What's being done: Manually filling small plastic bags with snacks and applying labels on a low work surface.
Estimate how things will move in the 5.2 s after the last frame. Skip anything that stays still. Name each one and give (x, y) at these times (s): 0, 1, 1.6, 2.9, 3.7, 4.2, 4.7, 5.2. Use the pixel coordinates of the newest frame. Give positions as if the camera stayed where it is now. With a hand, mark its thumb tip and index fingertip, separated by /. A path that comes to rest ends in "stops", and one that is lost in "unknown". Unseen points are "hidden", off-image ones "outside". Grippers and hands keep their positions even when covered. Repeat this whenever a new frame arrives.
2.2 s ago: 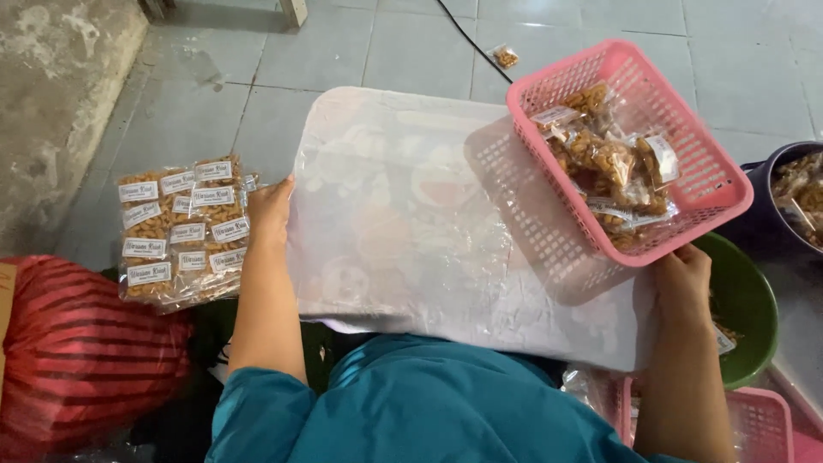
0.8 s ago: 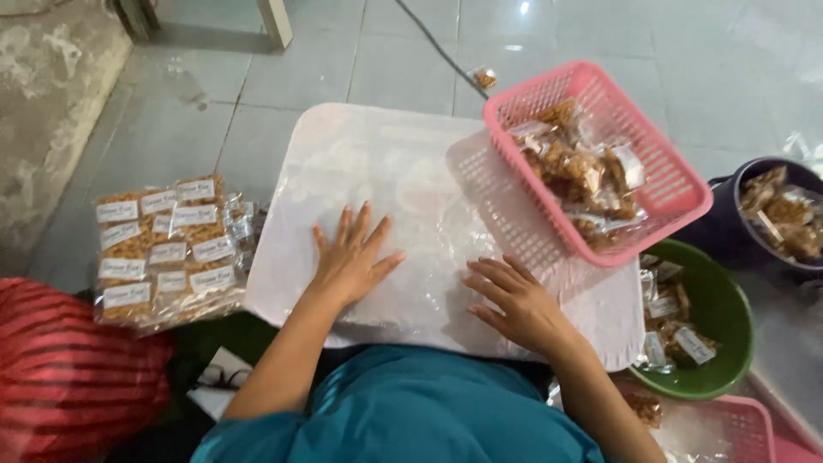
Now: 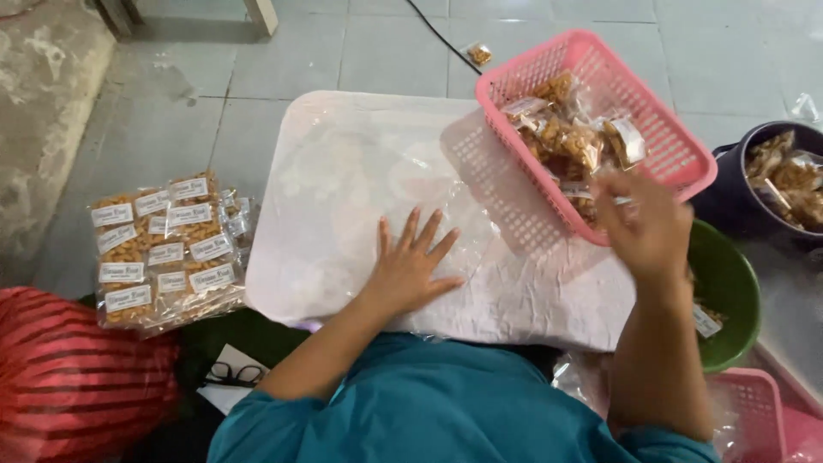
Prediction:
small labeled snack packet: hidden (512, 170) (488, 197) (487, 184) (469, 208) stops
left hand: (461, 283)/(454, 230) (510, 186)/(506, 178) (489, 188)/(474, 179) (469, 173)/(451, 166) (473, 190)/(474, 178) (481, 202)/(472, 174) (478, 188)/(475, 176) (473, 185)/(471, 179)
right hand: (601, 192)/(604, 176) (507, 200)/(503, 202) (472, 224)/(485, 203) (483, 195)/(495, 183) (471, 214)/(476, 204) (472, 211)/(478, 216) (464, 224)/(471, 218) (455, 239)/(462, 233)

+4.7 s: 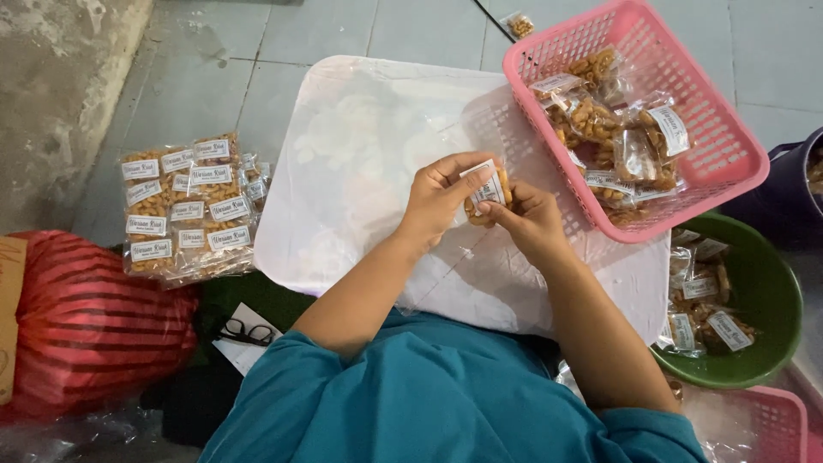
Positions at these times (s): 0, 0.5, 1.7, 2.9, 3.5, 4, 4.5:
small labeled snack packet: (486, 192) (484, 195) (457, 196) (467, 185) (499, 163) (480, 182) (485, 180)
left hand: (496, 169)/(494, 157) (491, 166)/(490, 159) (458, 157)/(453, 155) (464, 144)/(459, 147) (463, 154)/(434, 125) (463, 150)/(478, 142) (480, 172)/(480, 162)
right hand: (479, 207)/(487, 201) (468, 221)/(476, 216) (480, 206)/(467, 222) (495, 191)/(478, 203) (507, 185)/(511, 161) (478, 208)/(490, 175) (477, 213)/(490, 188)

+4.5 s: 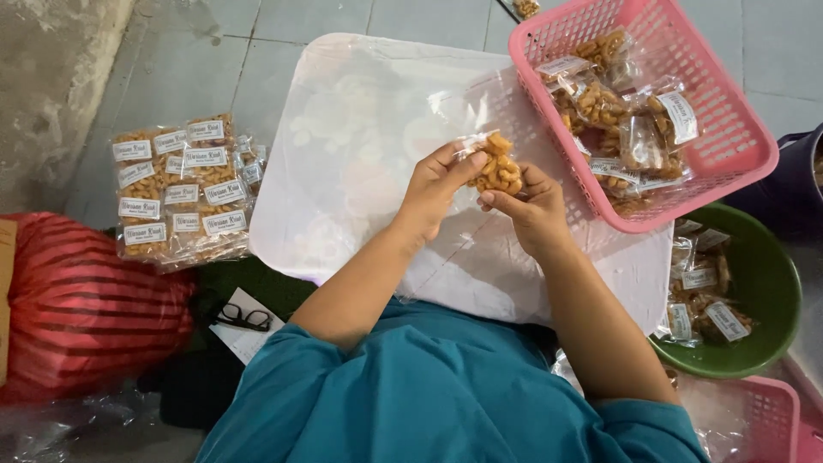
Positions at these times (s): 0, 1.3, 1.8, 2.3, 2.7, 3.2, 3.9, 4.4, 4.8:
small labeled snack packet: (492, 165) (479, 179) (475, 204) (483, 200) (476, 208) (480, 212) (483, 204) (484, 203) (478, 204)
left hand: (488, 155)/(489, 145) (482, 126)/(485, 139) (494, 161)/(494, 159) (490, 166)/(483, 160) (490, 178)/(484, 172) (489, 179)/(486, 165) (478, 170)/(478, 161) (469, 169)/(476, 149) (458, 171)/(470, 162)
right hand: (482, 199)/(496, 173) (475, 210)/(485, 185) (484, 193)/(479, 191) (498, 182)/(491, 182) (504, 176)/(497, 173) (506, 175)/(504, 173) (505, 176)/(506, 160) (512, 182)/(503, 171) (509, 181)/(489, 179)

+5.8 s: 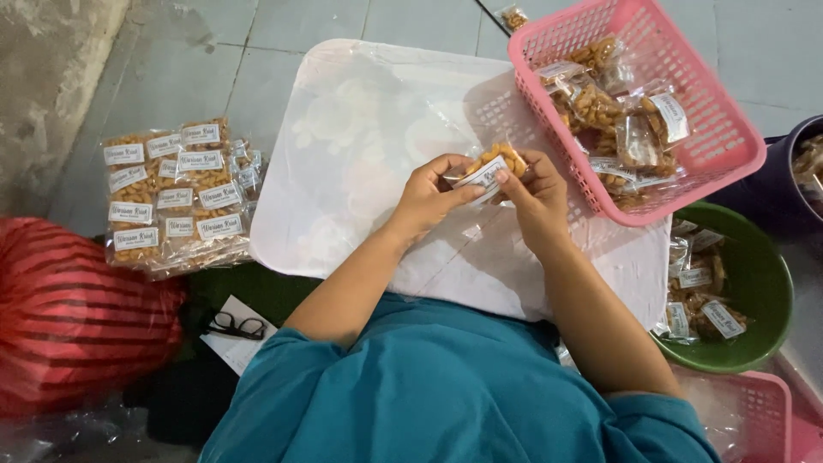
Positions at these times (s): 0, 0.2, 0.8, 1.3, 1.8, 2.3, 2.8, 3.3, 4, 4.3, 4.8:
small labeled snack packet: (490, 174) (485, 176) (481, 178) (480, 180) (481, 178) (482, 180) (482, 181) (515, 155) (479, 191) (481, 201) (480, 202)
left hand: (486, 192)/(475, 164) (481, 193)/(474, 166) (478, 194)/(471, 167) (479, 197)/(474, 157) (482, 195)/(473, 162) (476, 184)/(467, 174) (481, 182)/(472, 175) (476, 164)/(453, 135) (490, 189)/(493, 173) (492, 202)/(496, 189) (494, 206)/(497, 192)
right hand: (501, 173)/(509, 158) (498, 177)/(503, 159) (493, 180)/(495, 166) (482, 192)/(490, 159) (482, 192)/(495, 153) (487, 191)/(497, 152) (484, 189)/(501, 147) (510, 167)/(523, 140) (522, 161)/(507, 116) (504, 170)/(494, 125) (491, 178)/(474, 151)

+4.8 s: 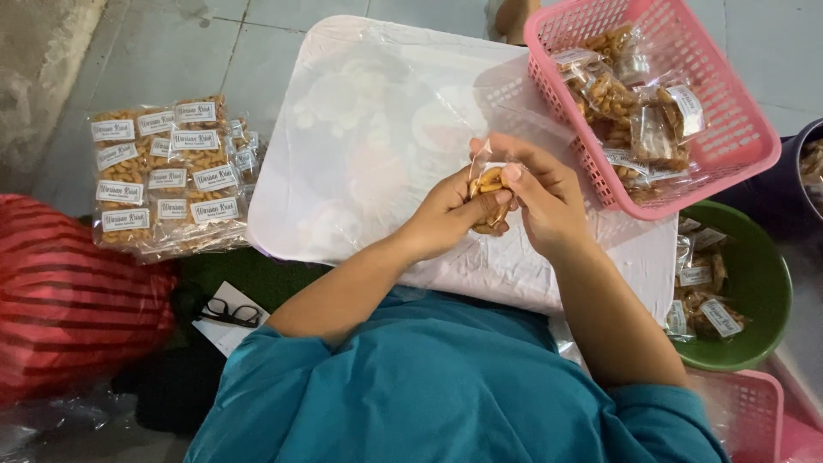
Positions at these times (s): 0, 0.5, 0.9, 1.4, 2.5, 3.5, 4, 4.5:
small labeled snack packet: (490, 193) (494, 198) (495, 193) (495, 210) (508, 218) (504, 197) (495, 209) (485, 201)
left hand: (504, 197)/(508, 184) (502, 203)/(508, 193) (506, 203)/(506, 169) (483, 181)/(486, 175) (494, 211)/(497, 202) (472, 175)/(482, 172) (493, 196)/(496, 191) (487, 185)/(488, 189)
right hand: (504, 168)/(488, 139) (502, 177)/(473, 162) (521, 163)/(515, 158) (519, 169)/(518, 150) (536, 159)/(534, 143) (537, 190)/(529, 187) (518, 192)/(526, 172) (513, 223)/(490, 209)

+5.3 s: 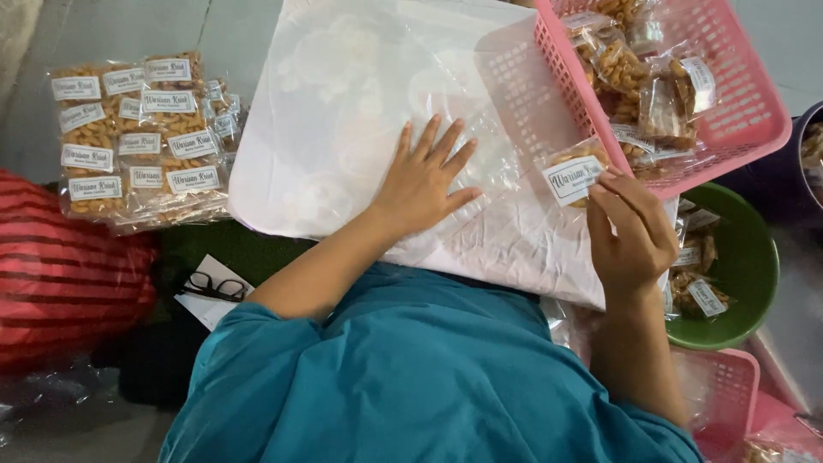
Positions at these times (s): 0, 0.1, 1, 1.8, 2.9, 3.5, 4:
small labeled snack packet: (575, 176) (573, 179) (495, 177) (464, 147) (400, 23) stops
large clear plastic bag: (392, 135) (392, 137) (392, 138) (396, 135) (389, 132) (400, 144) (412, 148)
left hand: (478, 193)/(471, 140) (471, 186)/(472, 140) (494, 165)/(503, 146) (476, 270)/(480, 242) (479, 281)/(480, 256) (430, 85)/(416, 47) (431, 97)/(410, 54)
right hand: (593, 187)/(599, 192) (593, 192)/(598, 194) (488, 194)/(485, 197) (478, 208)/(476, 167) (387, 83)/(399, 41) (406, 98)/(412, 48) (546, 218)/(531, 209)

